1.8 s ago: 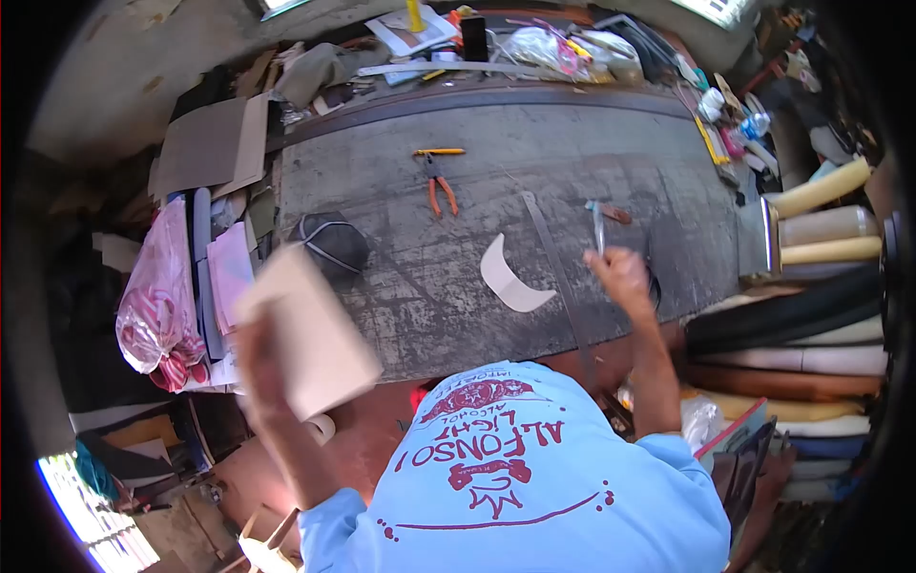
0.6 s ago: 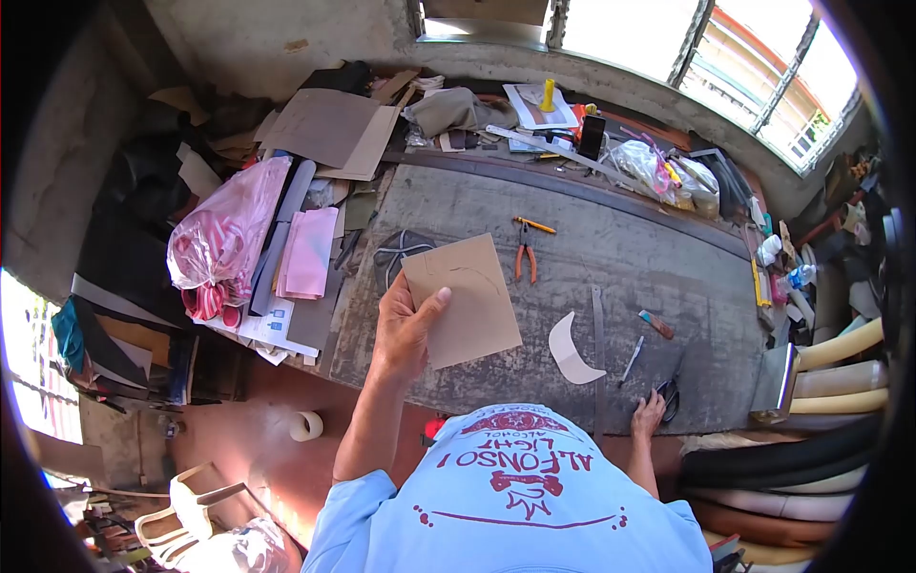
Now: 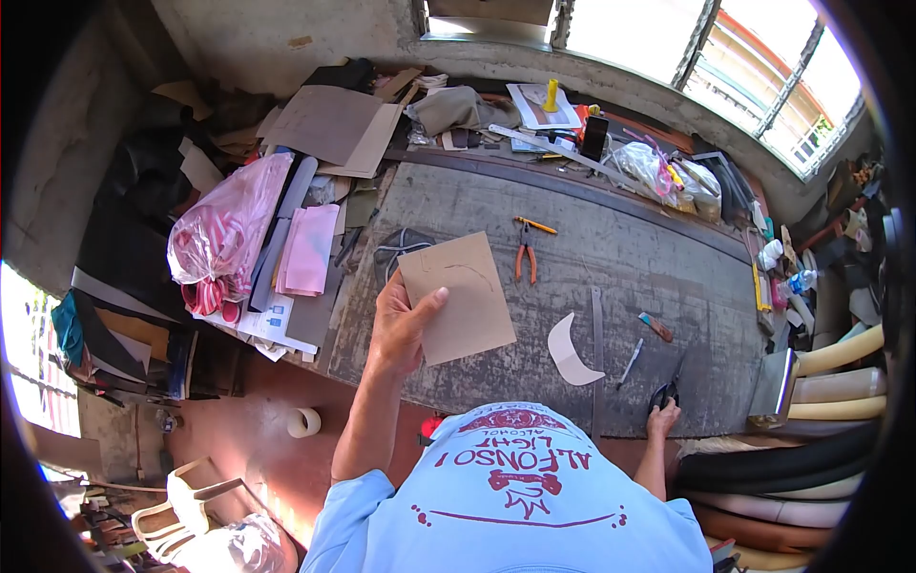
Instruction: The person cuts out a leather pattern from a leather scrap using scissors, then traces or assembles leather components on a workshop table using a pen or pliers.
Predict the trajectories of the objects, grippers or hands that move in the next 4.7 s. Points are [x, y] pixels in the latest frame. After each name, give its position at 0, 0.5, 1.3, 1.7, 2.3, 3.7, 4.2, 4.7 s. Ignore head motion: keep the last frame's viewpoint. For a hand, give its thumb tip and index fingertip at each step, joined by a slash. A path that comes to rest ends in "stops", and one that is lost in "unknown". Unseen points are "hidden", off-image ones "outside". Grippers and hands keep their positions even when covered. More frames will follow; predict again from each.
brown cardboard piece: [457, 298] [452, 290] [451, 285] [454, 284] [459, 284] [474, 332] [473, 333] [479, 300]
large black scissors: [667, 390] [668, 390] [663, 391] [662, 391] [662, 392] [650, 396] [583, 388] [549, 377]
left hand: [445, 292]/[440, 265] [442, 288]/[436, 259] [439, 285]/[434, 254] [445, 283]/[439, 252] [450, 283]/[444, 253] [462, 324]/[460, 302] [462, 325]/[460, 302] [459, 310]/[457, 288]
right hand: [657, 407]/[670, 397] [661, 408]/[675, 399] [659, 409]/[673, 402] [659, 409]/[672, 403] [658, 408]/[670, 404] [640, 395]/[644, 391] [573, 435]/[577, 406] [547, 399]/[564, 391]

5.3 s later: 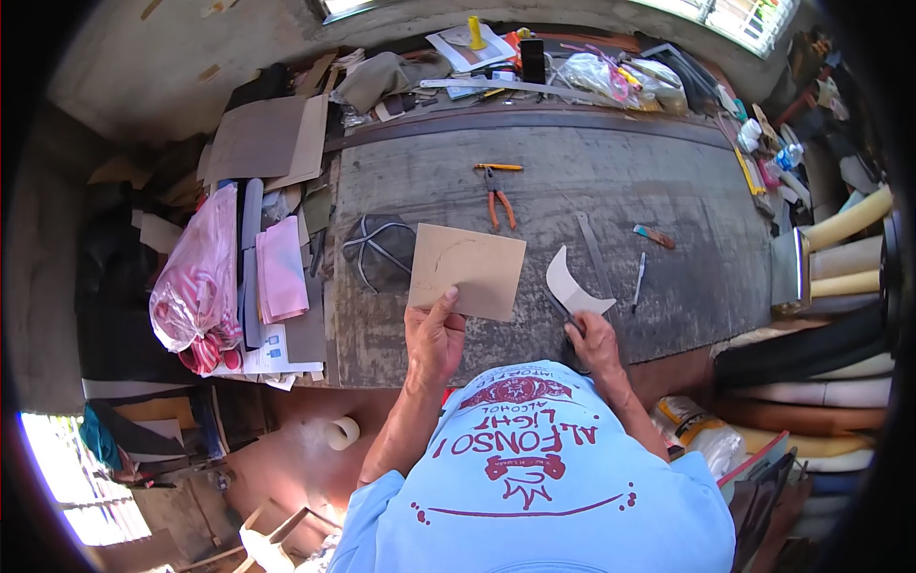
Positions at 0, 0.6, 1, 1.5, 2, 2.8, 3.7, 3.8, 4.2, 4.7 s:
brown cardboard piece: [467, 272] [505, 292] [516, 327] [518, 338] [527, 345] [536, 345] [533, 337] stops
large black scissors: [567, 318] [579, 337] [591, 355] [611, 388] stops
left hand: [453, 292]/[447, 268] [467, 301]/[472, 280] [474, 307]/[493, 304] [478, 331]/[496, 324] [501, 341]/[519, 330] [524, 330]/[517, 323] [515, 332]/[513, 321] stops
right hand: [570, 331]/[578, 319] [538, 285]/[534, 262] [547, 313]/[547, 285] [560, 343]/[579, 312] [529, 362]/[561, 319] [547, 346]/[544, 330] [545, 340]/[537, 330] [545, 340]/[537, 331] [553, 321]/[547, 316] [548, 312]/[544, 311]

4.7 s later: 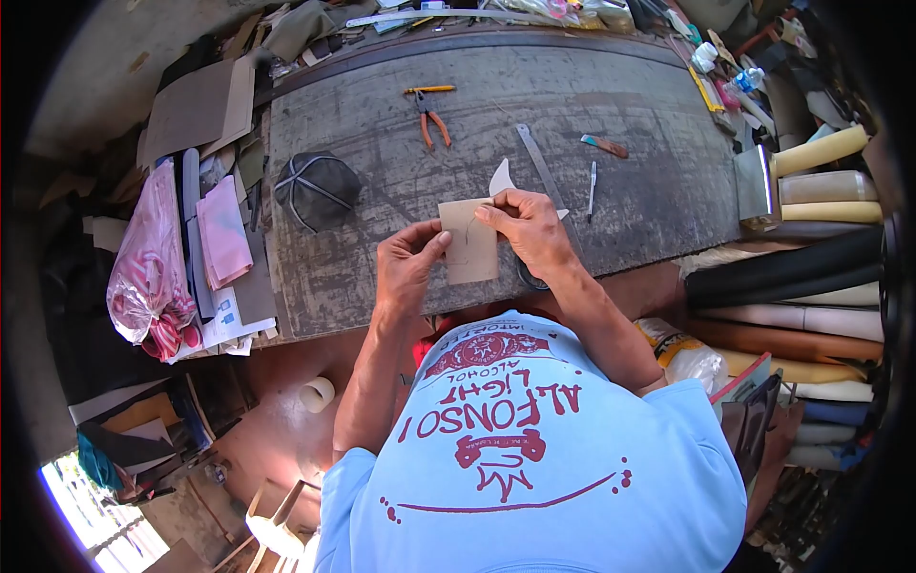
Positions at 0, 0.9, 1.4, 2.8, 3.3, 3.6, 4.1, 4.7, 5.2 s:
brown cardboard piece: [468, 241] [460, 191] [456, 204] [458, 236] [427, 208] [394, 182] [386, 154] [412, 166] [419, 168]
large black scissors: [528, 272] [528, 272] hidden hidden [518, 249] [524, 250] [490, 220] [478, 233] [480, 235]
left hand: [448, 236]/[447, 224] [442, 213]/[445, 212] [441, 228]/[441, 230] [449, 252]/[454, 247] [430, 223]/[437, 219] [402, 196]/[407, 190] [397, 167]/[401, 159] [426, 180]/[428, 169] [433, 181]/[432, 170]
right hand: [480, 210]/[478, 213] [469, 201]/[470, 180] [461, 212]/[463, 195] [486, 231]/[483, 225] [516, 241]/[523, 224] [538, 273]/[544, 249] [489, 234]/[487, 247] [460, 250]/[477, 246] [459, 254]/[482, 247]

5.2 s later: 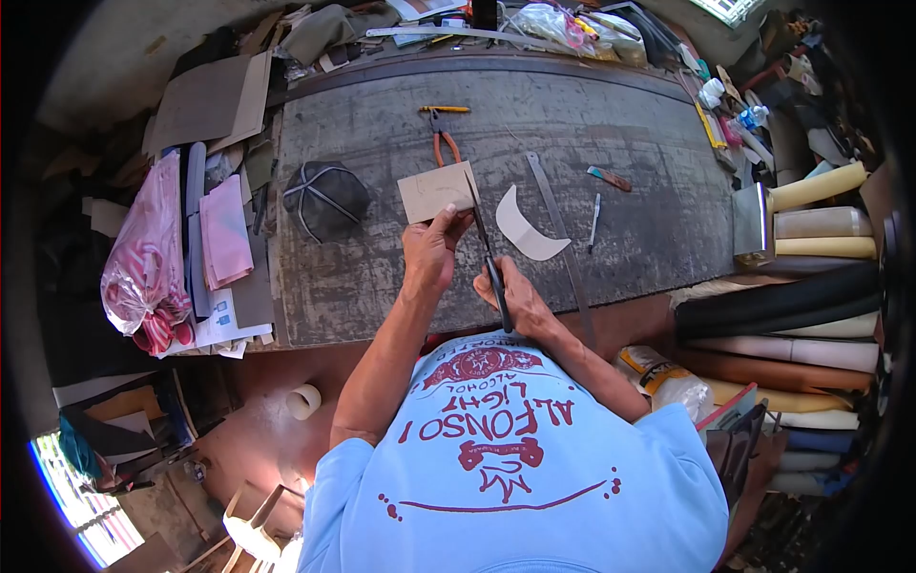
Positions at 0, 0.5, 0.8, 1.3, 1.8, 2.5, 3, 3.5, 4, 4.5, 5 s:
brown cardboard piece: [437, 192] [438, 190] [438, 190] [438, 192] [438, 191] [448, 196] [451, 198] [456, 203] stops
large black scissors: [490, 262] [490, 257] [489, 258] [491, 259] [493, 259] [501, 262] [504, 264] [504, 264] [508, 263] [514, 258] [512, 252]
left hand: [450, 207]/[449, 195] [451, 205]/[450, 193] [450, 205]/[451, 193] [450, 207]/[451, 195] [451, 206]/[453, 196] [459, 212]/[463, 202] [458, 213]/[463, 206] [458, 212]/[467, 206] [457, 212]/[465, 206] [457, 212]/[465, 207] [462, 218]/[469, 214]
right hand: [472, 281]/[491, 274] [473, 273]/[490, 273] [471, 276]/[491, 275] [479, 277]/[491, 276] [479, 277]/[494, 279] [488, 280]/[504, 282] [495, 285]/[509, 288] [492, 278]/[511, 289] [501, 282]/[516, 286] [508, 280]/[520, 285] [503, 272]/[522, 279]

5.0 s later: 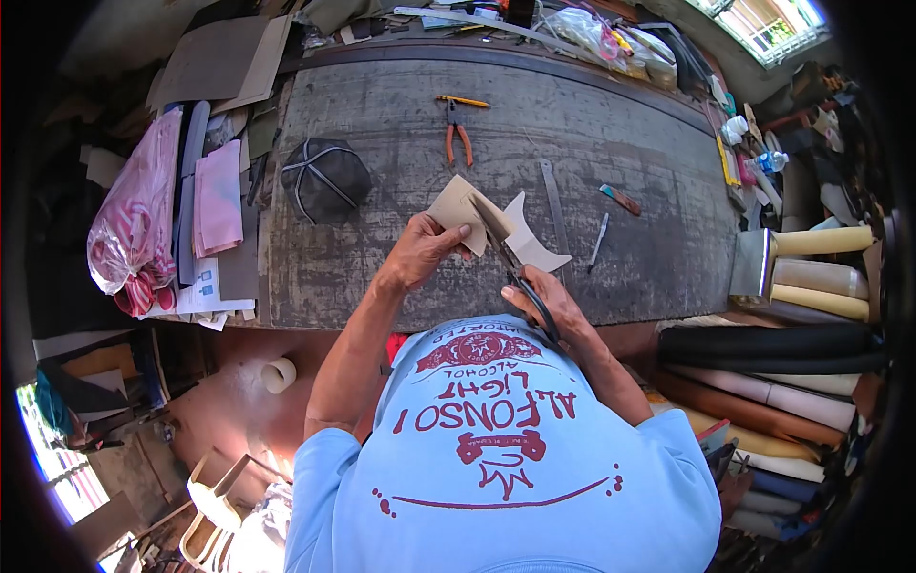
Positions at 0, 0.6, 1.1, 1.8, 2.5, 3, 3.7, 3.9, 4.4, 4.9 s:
brown cardboard piece: [464, 212] [464, 212] [464, 208] [473, 235] [473, 236] [478, 244] [474, 244] [481, 237] [494, 231] [500, 248]
left hand: [469, 228]/[477, 223] [470, 227]/[478, 222] [470, 223]/[478, 218] [463, 214]/[471, 218] [463, 214]/[473, 219] [467, 221]/[477, 226] [454, 222]/[469, 232] [458, 222]/[473, 229] [471, 219]/[485, 226] [479, 234]/[485, 243]
right hand: [503, 290]/[520, 298] [514, 291]/[531, 293] [517, 287]/[532, 289] [503, 290]/[517, 292] [505, 293]/[517, 292] [500, 286]/[514, 289] [513, 280]/[515, 297] [513, 272]/[514, 296] [527, 271]/[506, 287] [535, 285]/[512, 296]

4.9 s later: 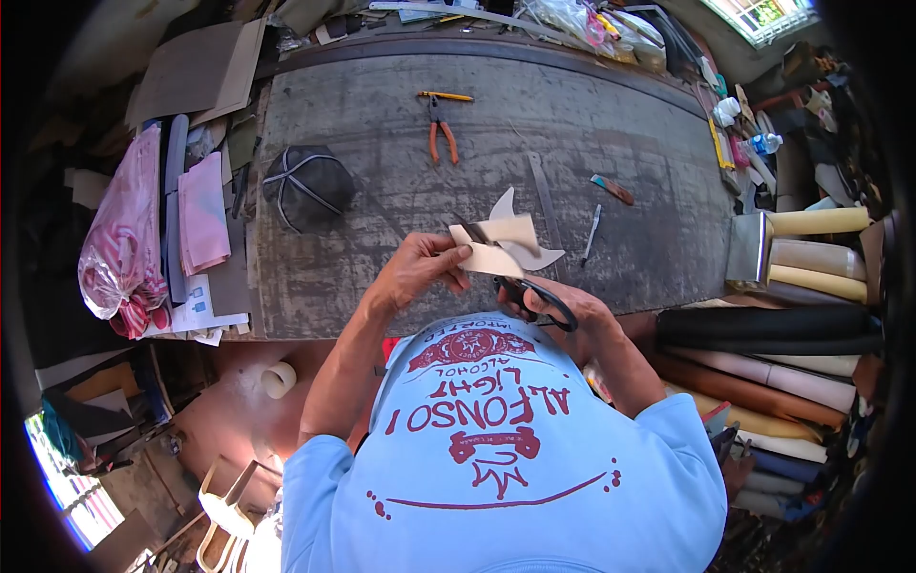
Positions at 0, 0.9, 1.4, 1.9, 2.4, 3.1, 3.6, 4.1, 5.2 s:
brown cardboard piece: [490, 255] [490, 254] [498, 270] [498, 254] [495, 254] [428, 236] [452, 262] [446, 303] [446, 274]
large black scissors: [515, 285] [507, 287] [520, 296] [506, 285] [503, 283] [616, 262] [624, 285] stops
left hand: [466, 243]/[473, 251] [463, 244]/[470, 253] [471, 256]/[478, 267] [475, 248]/[484, 259] [470, 247]/[481, 256] [409, 243]/[418, 241] [430, 273]/[435, 266] [430, 295]/[431, 273] [408, 294]/[409, 282]
right hand: [526, 296]/[504, 302] [526, 307]/[495, 302] [516, 315]/[507, 305] [504, 307]/[503, 299] [503, 303]/[504, 294] [601, 268]/[616, 277] [553, 274]/[562, 244] [465, 317]/[453, 287] [440, 282]/[459, 264]

